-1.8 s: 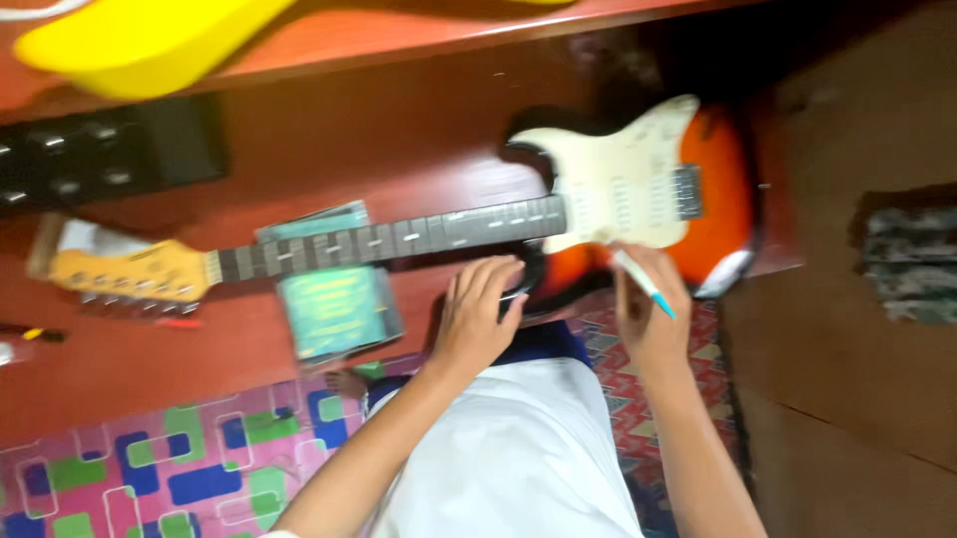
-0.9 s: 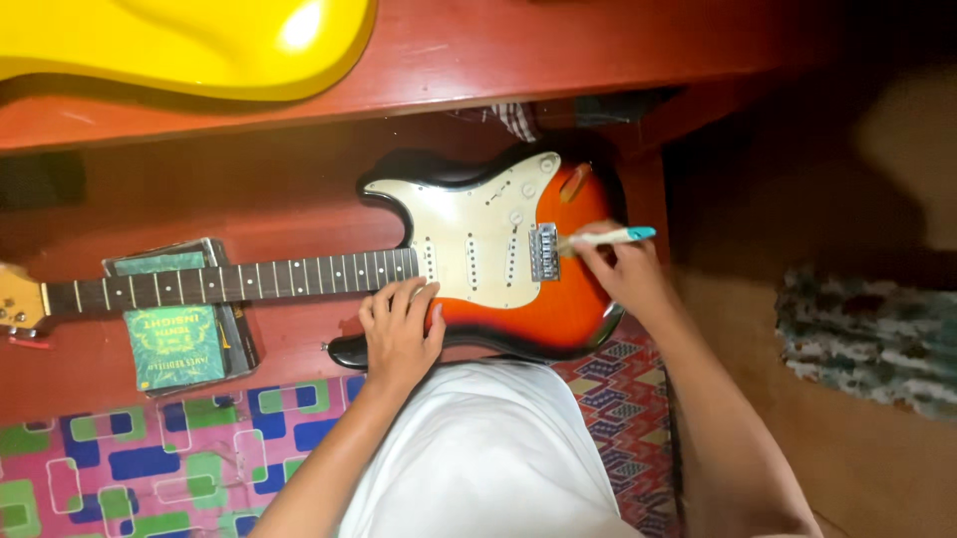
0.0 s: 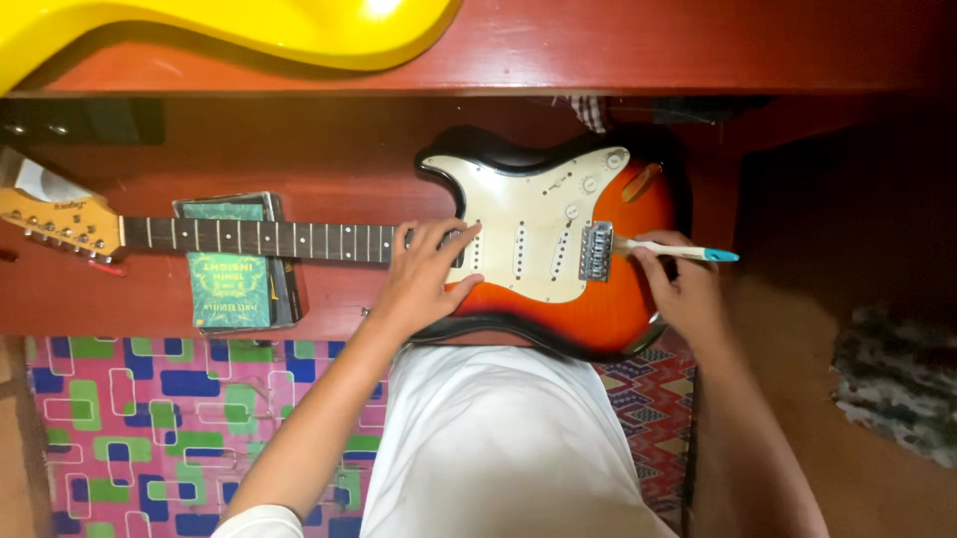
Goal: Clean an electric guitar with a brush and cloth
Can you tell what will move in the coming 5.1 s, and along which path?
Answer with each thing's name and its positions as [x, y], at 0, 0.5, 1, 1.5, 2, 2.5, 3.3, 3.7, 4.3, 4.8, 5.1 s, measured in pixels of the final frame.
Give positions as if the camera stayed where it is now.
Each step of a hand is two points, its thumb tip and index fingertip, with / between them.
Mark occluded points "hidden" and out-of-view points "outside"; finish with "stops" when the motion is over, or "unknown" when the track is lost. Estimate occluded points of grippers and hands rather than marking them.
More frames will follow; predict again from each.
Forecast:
small white brush with teal tip: [676, 251] [670, 267] [693, 282] [657, 288] [659, 298] [670, 290] [655, 214] [633, 231] [622, 273] [613, 299] [618, 235]
left hand: [478, 280]/[478, 231] [470, 283]/[474, 225] [451, 280]/[461, 230] [516, 271]/[516, 227] [459, 284]/[460, 238] [548, 278]/[559, 252] [559, 278]/[561, 246] [555, 283]/[547, 230] stops
right hand: [636, 251]/[639, 245] [629, 266]/[633, 256] [655, 271]/[659, 260] [619, 283]/[621, 273] [621, 285]/[623, 281] [631, 275]/[630, 271] [615, 243]/[610, 227] [605, 241]/[607, 232] [589, 289]/[597, 279] [575, 298]/[584, 288] [585, 251]/[588, 245]

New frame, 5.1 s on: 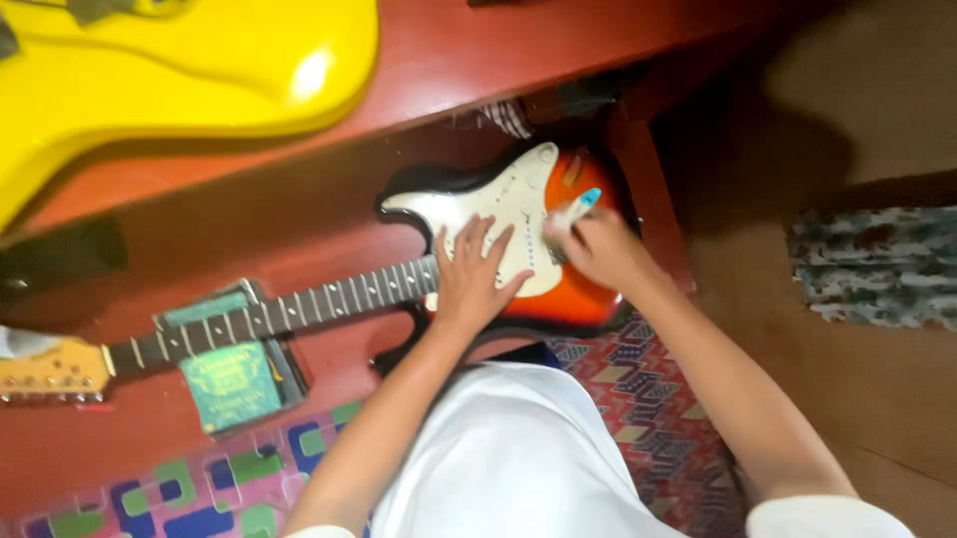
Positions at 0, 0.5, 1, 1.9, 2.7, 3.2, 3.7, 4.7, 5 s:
small white brush with teal tip: [573, 212] [567, 191] [568, 165] [664, 208] [568, 178] [571, 177] [543, 216] [485, 303] [537, 273]
sunburst electric guitar: [441, 272] [442, 276] [440, 271] [437, 286] [415, 304] [421, 302] [420, 300] stops
left hand: [529, 275]/[511, 229] [520, 245]/[507, 215] [521, 225]/[521, 205] [386, 328]/[385, 282] [465, 295]/[457, 245] [507, 233]/[504, 223] [502, 252]/[478, 222] [382, 300]/[389, 293] [380, 302]/[390, 290]
right hand: [550, 235]/[551, 230] [536, 190]/[543, 189] [541, 175]/[541, 173] [636, 199]/[634, 195] [536, 180]/[536, 175] [543, 178]/[545, 177] [520, 218]/[518, 216] [486, 290]/[464, 282] [536, 267]/[528, 256]

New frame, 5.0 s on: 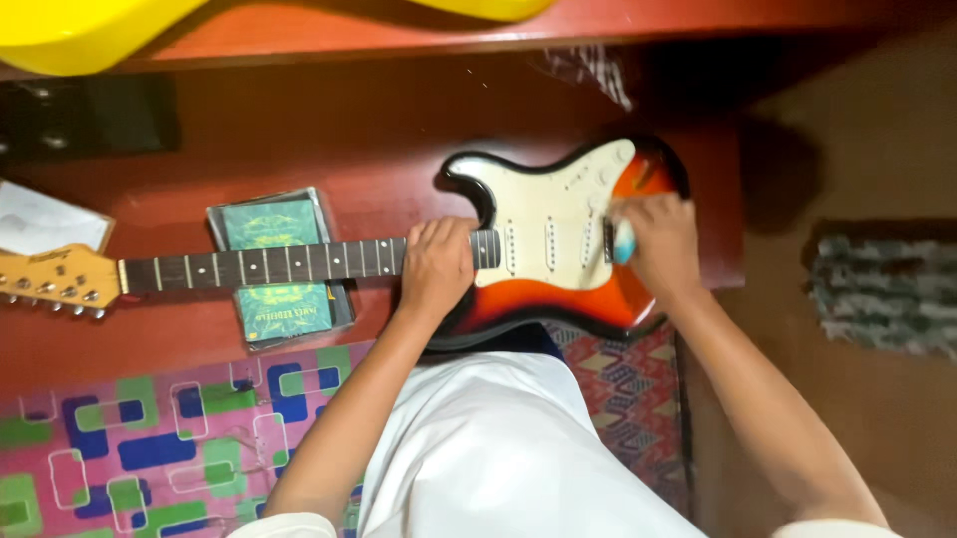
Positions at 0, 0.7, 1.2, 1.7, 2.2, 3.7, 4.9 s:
small white brush with teal tip: [622, 238] [503, 213] [482, 169] [564, 188] [551, 195] [614, 265] [698, 201]
sunburst electric guitar: [499, 248] [499, 246] [503, 250] [504, 247] [505, 246] [507, 247] [518, 253]
left hand: [465, 237]/[476, 227] [459, 256]/[461, 226] [463, 256]/[459, 227] [466, 251]/[458, 220] [449, 267]/[447, 229] [461, 265]/[460, 222] [500, 270]/[513, 246]
right hand: [622, 232]/[618, 219] [488, 238]/[500, 231] [481, 193]/[479, 188] [540, 247]/[540, 238] [526, 215]/[541, 218] [610, 272]/[606, 260] [681, 201]/[683, 195]

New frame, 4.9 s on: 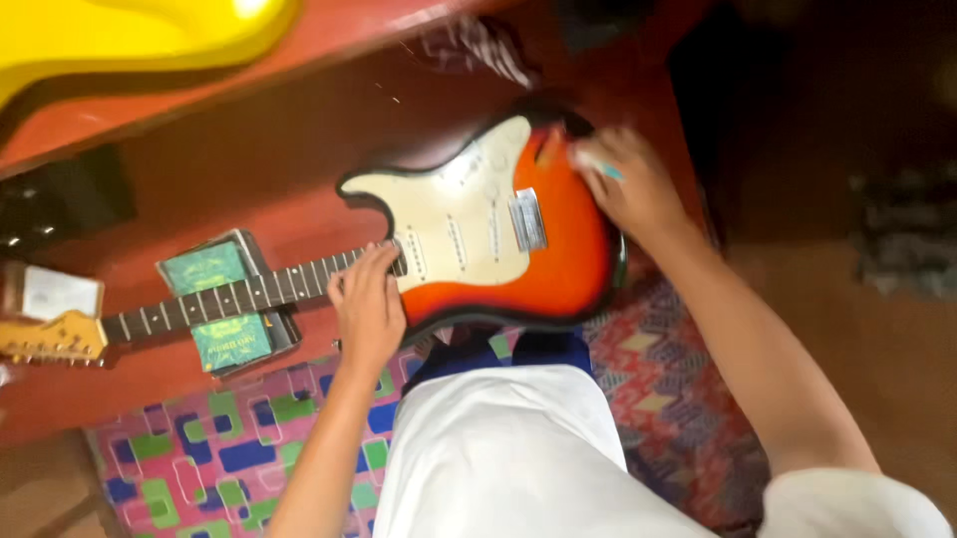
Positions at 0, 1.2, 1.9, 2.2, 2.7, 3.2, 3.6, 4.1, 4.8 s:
small white brush with teal tip: [595, 163] [416, 334] [393, 298] [409, 233] [346, 194] [577, 182] [587, 142] [577, 120] [611, 154]
left hand: [389, 278]/[397, 252] [314, 341]/[321, 323] [328, 328]/[331, 324] [325, 320]/[333, 316] [329, 316]/[340, 314] [338, 310]/[353, 307] [347, 308]/[360, 307] stops
right hand: [577, 167]/[577, 160] [404, 326]/[409, 323] [386, 276]/[375, 277] [390, 237]/[384, 244] [343, 223]/[346, 219] [547, 169]/[543, 161] [573, 143]/[567, 131] [548, 129]/[552, 121] [590, 147]/[584, 144]

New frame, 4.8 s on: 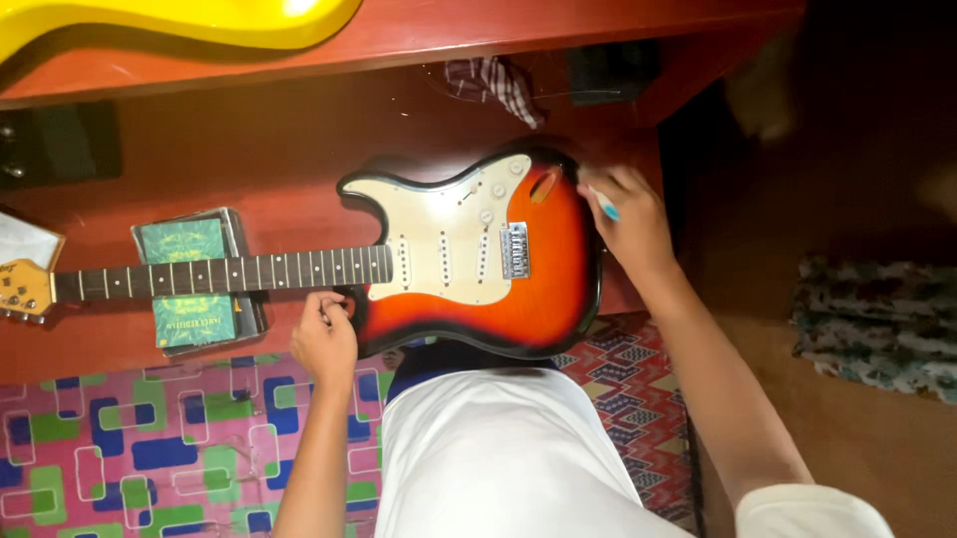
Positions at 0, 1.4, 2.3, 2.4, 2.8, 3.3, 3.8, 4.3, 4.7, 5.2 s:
small white brush with teal tip: [601, 200] [381, 237] [353, 225] [359, 263] [366, 216] [354, 245] [358, 261] [344, 284] [342, 204] [351, 243]
sunburst electric guitar: [392, 265] [368, 261] [364, 265] [358, 267] [369, 265] [361, 261] [361, 265] [361, 263] [374, 264] [369, 266]
left hand: [326, 303]/[337, 306] [355, 288]/[345, 263] [328, 301]/[312, 250] [327, 298]/[306, 247] [325, 297]/[309, 247] [315, 293]/[304, 259] [322, 293]/[311, 262] [290, 294]/[268, 266] stops
right hand: [583, 191]/[579, 187] [376, 254]/[362, 239] [354, 247]/[329, 220] [364, 285]/[336, 260] [374, 231]/[353, 204] [367, 257]/[341, 238] [367, 271]/[345, 256] [349, 295]/[329, 278] [347, 228]/[325, 203] [361, 254]/[332, 235]

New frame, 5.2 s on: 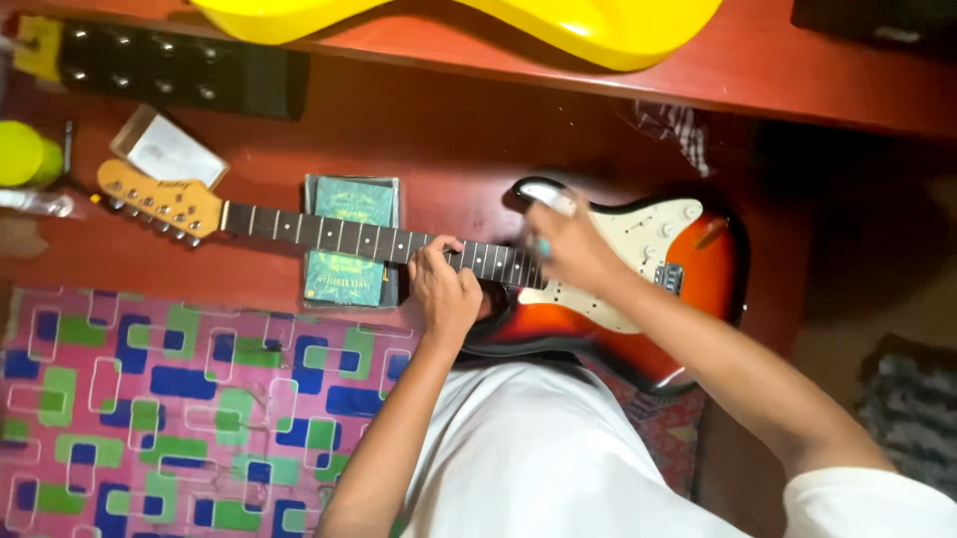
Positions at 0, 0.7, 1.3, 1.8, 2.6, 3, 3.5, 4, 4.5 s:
small white brush with teal tip: [538, 245] [526, 260] [504, 287] [505, 273] [525, 227] [490, 291] [523, 190] [487, 271] [491, 266]
sunburst electric guitar: [546, 271] [537, 264] [520, 260] [518, 263] [541, 266] stops
left hand: [456, 279]/[452, 245] [446, 238]/[460, 233] [443, 244]/[457, 238] [442, 237]/[453, 239] [434, 263]/[456, 236] [436, 268]/[452, 233] [435, 270]/[452, 227] [431, 270]/[452, 235] [429, 263]/[432, 243]
right hand: [540, 257]/[528, 234] [509, 270]/[500, 245] [498, 290]/[493, 266] [494, 291]/[485, 266] [503, 246]/[509, 219] [488, 297]/[483, 276] [494, 228]/[504, 192] [482, 273]/[479, 258] [480, 281]/[472, 253]

